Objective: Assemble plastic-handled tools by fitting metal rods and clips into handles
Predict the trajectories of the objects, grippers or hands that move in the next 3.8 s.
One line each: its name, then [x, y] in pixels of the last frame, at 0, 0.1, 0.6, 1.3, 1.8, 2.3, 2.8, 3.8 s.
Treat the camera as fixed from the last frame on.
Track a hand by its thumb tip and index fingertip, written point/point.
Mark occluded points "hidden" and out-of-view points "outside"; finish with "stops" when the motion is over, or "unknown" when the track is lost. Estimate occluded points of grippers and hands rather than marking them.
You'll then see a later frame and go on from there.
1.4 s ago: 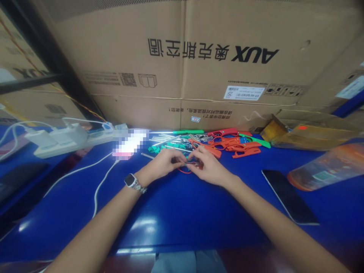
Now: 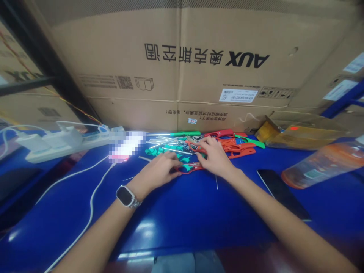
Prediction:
red plastic handle body with metal tube: [187, 168] [187, 168] [186, 168] [192, 167] [194, 167] [179, 167] stops
red plastic handle cover half: [205, 149] [201, 149] [193, 150] [199, 151] [197, 154] [191, 165] [186, 167] [187, 167]
left hand: [181, 173]/[184, 167] [183, 174]/[184, 163] [178, 169]/[179, 164] [188, 171]/[194, 166] [193, 173]/[194, 166] [165, 158]/[171, 156] [166, 167]/[172, 165] [176, 168]/[178, 167]
right hand: [197, 154]/[193, 147] [197, 153]/[194, 146] [194, 155]/[188, 146] [198, 157]/[194, 148] [196, 160]/[191, 151] [193, 169]/[185, 161] [190, 172]/[182, 165] [190, 167]/[185, 160]

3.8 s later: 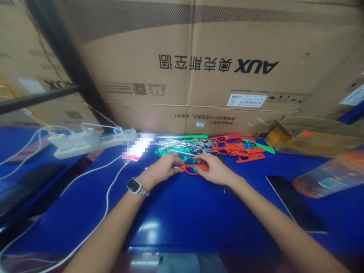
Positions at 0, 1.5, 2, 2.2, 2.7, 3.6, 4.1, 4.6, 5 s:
red plastic handle body with metal tube: [186, 169] [191, 170] [190, 170] [190, 171] [192, 163] [185, 158] [195, 157] [192, 159] [191, 157]
red plastic handle cover half: [195, 168] [200, 168] [199, 170] [198, 171] [200, 164] [184, 168] [187, 164] [190, 161] [188, 159]
left hand: [184, 170]/[186, 169] [196, 176]/[192, 168] [194, 177]/[191, 170] [195, 177]/[192, 169] [191, 167]/[193, 149] [196, 135]/[193, 144] [202, 155]/[198, 163] [205, 158]/[201, 166] [203, 156]/[204, 161]
right hand: [197, 169]/[192, 162] [205, 172]/[199, 167] [205, 177]/[201, 169] [203, 179]/[201, 171] [198, 165]/[202, 168] [192, 159]/[191, 163] [204, 139]/[202, 147] [202, 142]/[199, 149] [204, 141]/[201, 151]

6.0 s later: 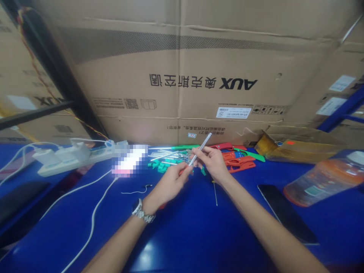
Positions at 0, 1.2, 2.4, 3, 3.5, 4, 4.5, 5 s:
red plastic handle body with metal tube: [181, 174] [111, 200] [164, 171] [168, 173] [180, 168] [177, 172] [180, 172] [177, 173]
red plastic handle cover half: [166, 199] [92, 241] [140, 183] [142, 184] [177, 171] hidden hidden hidden
left hand: [194, 167]/[191, 175] [131, 178]/[128, 193] [177, 168]/[172, 174] [179, 167]/[173, 174] [184, 171]/[181, 166] [182, 173]/[182, 164] [183, 175]/[184, 165] [184, 174]/[184, 162]
right hand: [193, 149]/[192, 154] [146, 166]/[148, 164] [205, 144]/[206, 151] [206, 145]/[207, 150] [181, 160]/[185, 161] [182, 166]/[184, 165] [184, 162]/[190, 166] [179, 170]/[182, 168]

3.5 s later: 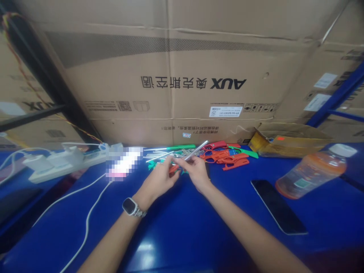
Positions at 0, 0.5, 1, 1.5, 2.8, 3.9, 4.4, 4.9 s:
red plastic handle body with metal tube: [175, 168] [172, 171] [175, 172] [173, 173] [174, 166] [170, 181] [178, 179] [174, 180]
red plastic handle cover half: [172, 171] hidden hidden hidden [179, 171] [177, 182] [186, 181] [182, 180]
left hand: [178, 170]/[175, 166] [176, 173]/[176, 164] [177, 175]/[178, 165] [178, 174]/[178, 162] [166, 146]/[172, 151] [168, 167]/[163, 176] [181, 182]/[181, 182] [183, 170]/[182, 173]
right hand: [175, 160]/[179, 161] [175, 166]/[178, 164] [177, 161]/[184, 166] [173, 170]/[176, 168] [174, 169]/[178, 180] [176, 188]/[179, 182] [204, 173]/[205, 173] [207, 172]/[210, 166]

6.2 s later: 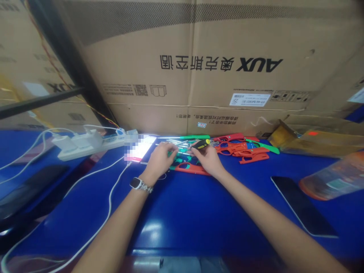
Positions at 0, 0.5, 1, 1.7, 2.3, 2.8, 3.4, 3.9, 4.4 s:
black and yellow screwdriver: [198, 146] [212, 143] [214, 143] [214, 143] [214, 142] [215, 142] [219, 142] stops
left hand: [176, 151]/[178, 152] [187, 158]/[184, 154] [188, 157]/[187, 159] [188, 157]/[188, 160] [194, 169]/[189, 164] [187, 172]/[182, 169] [200, 168]/[195, 164] [199, 164]/[196, 161] [195, 163]/[194, 165]
right hand: [190, 148]/[191, 146] [204, 143]/[204, 143] [205, 143]/[205, 144] [205, 143]/[206, 143] [206, 142]/[207, 144] [207, 142]/[208, 143] [209, 141]/[212, 142] [209, 142]/[211, 144] [207, 145]/[208, 146]

